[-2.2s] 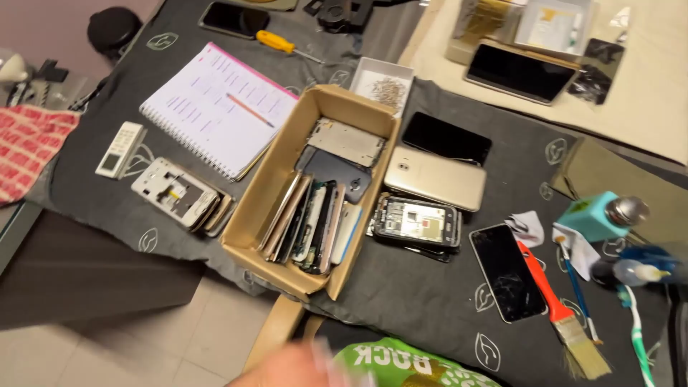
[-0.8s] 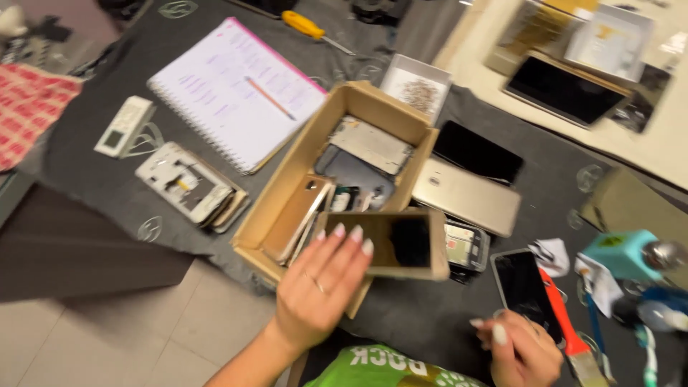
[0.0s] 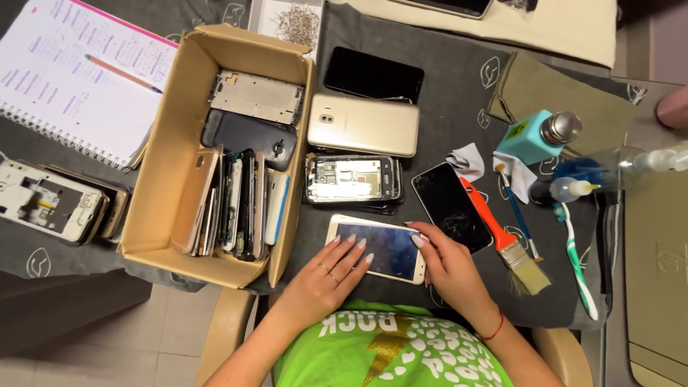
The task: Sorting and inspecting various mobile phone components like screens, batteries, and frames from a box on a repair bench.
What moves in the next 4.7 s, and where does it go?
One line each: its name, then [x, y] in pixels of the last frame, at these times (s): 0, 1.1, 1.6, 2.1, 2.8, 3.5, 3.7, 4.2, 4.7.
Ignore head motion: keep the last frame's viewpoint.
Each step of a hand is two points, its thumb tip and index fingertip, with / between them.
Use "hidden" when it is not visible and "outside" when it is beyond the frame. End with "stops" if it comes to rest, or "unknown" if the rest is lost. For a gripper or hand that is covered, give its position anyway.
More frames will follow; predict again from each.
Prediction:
rose-gold phone back cover: [195, 200] [195, 200] [169, 215] [175, 211] [141, 205] [363, 243] [364, 246] [363, 243] [355, 243]
left hand: [356, 276]/[370, 260] [304, 284]/[327, 275] [190, 328]/[224, 313] [132, 307]/[177, 304] [143, 294]/[175, 295] [143, 283]/[171, 292] stops
right hand: [421, 242]/[407, 230] [311, 195]/[310, 185] [199, 209]/[194, 204] [197, 204]/[181, 203] [200, 195]/[182, 182] [372, 228]/[361, 222] [368, 231]/[359, 222] [357, 276]/[352, 219] [348, 273]/[345, 234]

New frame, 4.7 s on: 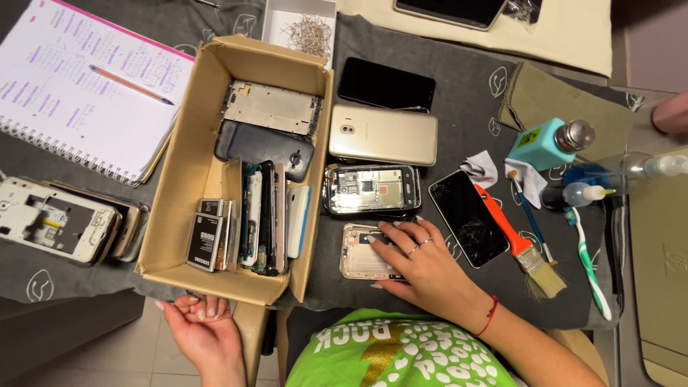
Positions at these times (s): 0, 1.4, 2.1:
black Samsung battery: [204, 241] [194, 252] [187, 251]
right hand: [377, 283]/[374, 244] [215, 239]/[209, 240] [203, 238]/[190, 238]

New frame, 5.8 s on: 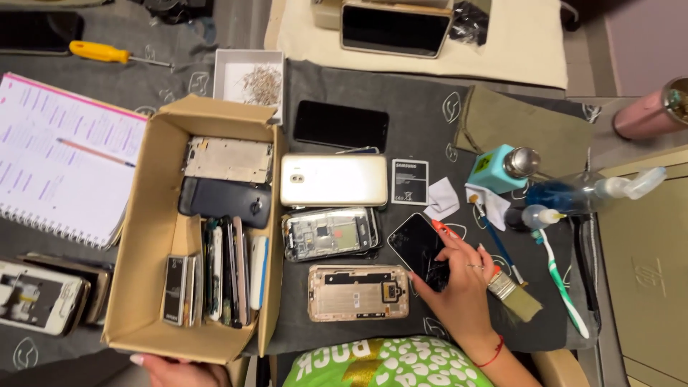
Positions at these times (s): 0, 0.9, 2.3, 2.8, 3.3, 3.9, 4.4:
cracked black phone screen: [424, 252] [347, 297] [332, 294] stops
long black Samsung battery: [174, 288] [174, 288] [174, 288] [174, 288] [170, 294] [167, 299] [211, 293]
left hand: [137, 362]/[169, 333] [135, 364]/[174, 364] [133, 366]/[175, 355] [138, 360]/[175, 357] [142, 359]/[177, 355] [139, 359]/[170, 361] [151, 354]/[177, 363]
right hand: [413, 275]/[439, 266] [350, 328]/[358, 303] [350, 324]/[354, 293] [287, 305]/[290, 287] [157, 291]/[164, 286] [152, 291]/[150, 291] [212, 300]/[204, 288]

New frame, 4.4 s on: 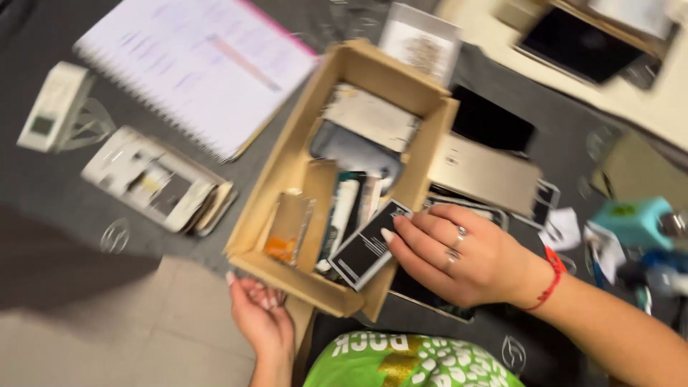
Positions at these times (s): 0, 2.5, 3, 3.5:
long black Samsung battery: [371, 244] [519, 198] [532, 203] [535, 199]
right hand: [410, 254]/[394, 238] [501, 217]/[526, 193] [535, 229]/[556, 206] [515, 201]/[532, 178]

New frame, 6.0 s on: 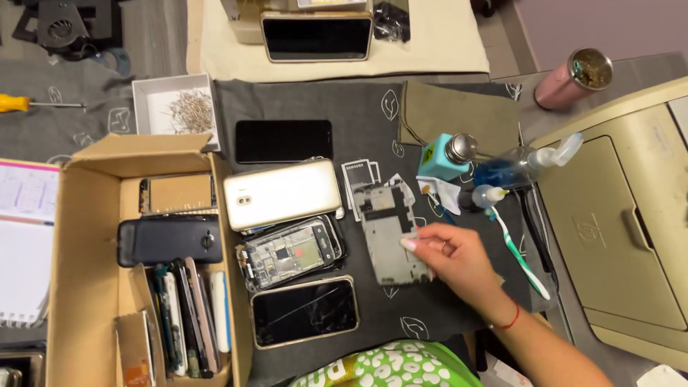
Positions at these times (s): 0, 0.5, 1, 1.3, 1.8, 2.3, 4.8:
silver metal phone plate: [392, 234] [386, 275] [382, 282] stops
thin black phone frame: [177, 195] [177, 195] [177, 195] [177, 195] [160, 197] [169, 190] [381, 267]
right hand: [412, 247]/[412, 240] [400, 280]/[410, 271] [396, 276]/[405, 267] [295, 255]/[300, 244] [176, 207]/[180, 208] [186, 201]/[184, 201] [395, 270]/[408, 267]

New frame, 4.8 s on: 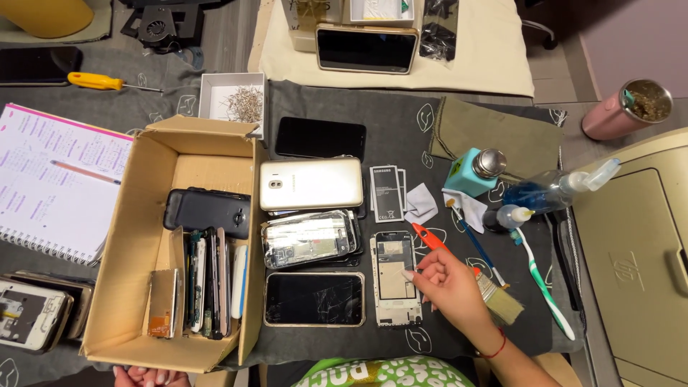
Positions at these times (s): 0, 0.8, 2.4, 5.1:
dark blue phone back cover: [208, 212] [208, 212] [212, 185] [358, 284]
left hand: [116, 369]/[141, 379] [120, 370]/[143, 380] [132, 368]/[153, 376] [118, 369]/outside
right hand: [407, 274]/[420, 273] [239, 219]/[247, 209] [234, 211]/[229, 174] [332, 266]/[366, 233]

